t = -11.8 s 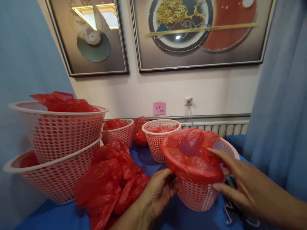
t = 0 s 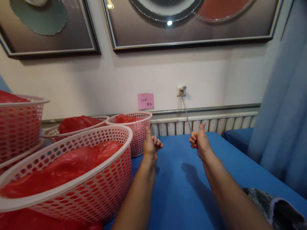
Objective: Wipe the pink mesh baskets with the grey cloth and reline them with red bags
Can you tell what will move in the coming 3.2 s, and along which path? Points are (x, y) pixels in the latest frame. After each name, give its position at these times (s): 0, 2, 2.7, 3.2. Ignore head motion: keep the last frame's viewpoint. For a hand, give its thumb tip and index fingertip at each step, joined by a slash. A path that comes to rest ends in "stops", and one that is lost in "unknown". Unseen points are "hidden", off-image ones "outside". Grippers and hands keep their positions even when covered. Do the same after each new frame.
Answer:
pale pink mesh basket: (74, 182) (154, 168) (173, 181) (166, 182)
red plastic bag: (67, 169) (146, 181) (163, 175) hidden
right hand: (204, 121)/(196, 140) (188, 209)/(184, 205) outside outside

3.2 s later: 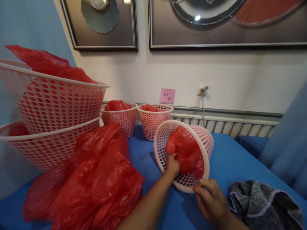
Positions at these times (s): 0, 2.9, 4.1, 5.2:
pale pink mesh basket: (185, 153) (207, 154) (210, 152) (182, 138)
red plastic bag: hidden (135, 142) (135, 135) (135, 135)
grey cloth: (264, 206) (264, 206) (268, 202) (218, 166)
right hand: (200, 191)/(194, 190) (205, 185)/(208, 189) (234, 186)/(235, 182) (221, 179)/(223, 164)

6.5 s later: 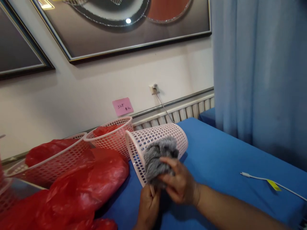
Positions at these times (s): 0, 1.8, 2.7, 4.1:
pale pink mesh basket: (154, 148) (154, 155) (149, 159) (154, 150)
grey cloth: (159, 160) (168, 161) (184, 140) (164, 166)
left hand: (160, 185)/(163, 181) (160, 197)/(155, 177) (163, 189)/(164, 174) (169, 194)/(172, 182)
right hand: (169, 184)/(156, 173) (173, 178)/(167, 162) (181, 144)/(185, 134) (171, 189)/(159, 182)

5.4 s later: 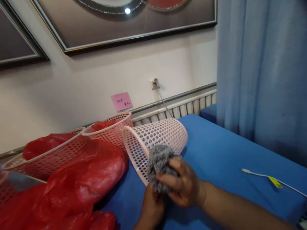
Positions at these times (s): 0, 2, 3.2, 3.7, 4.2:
grey cloth: (161, 165) (185, 136) (168, 160) (165, 156) (154, 167)
left hand: (164, 191)/(167, 171) (168, 197)/(174, 173) (166, 189)/(172, 179) (160, 184)/(153, 167) (153, 179)/(144, 165)
right hand: (169, 188)/(157, 177) (186, 146)/(183, 134) (176, 172)/(171, 155) (161, 176)/(171, 146) (149, 227)/(147, 182)

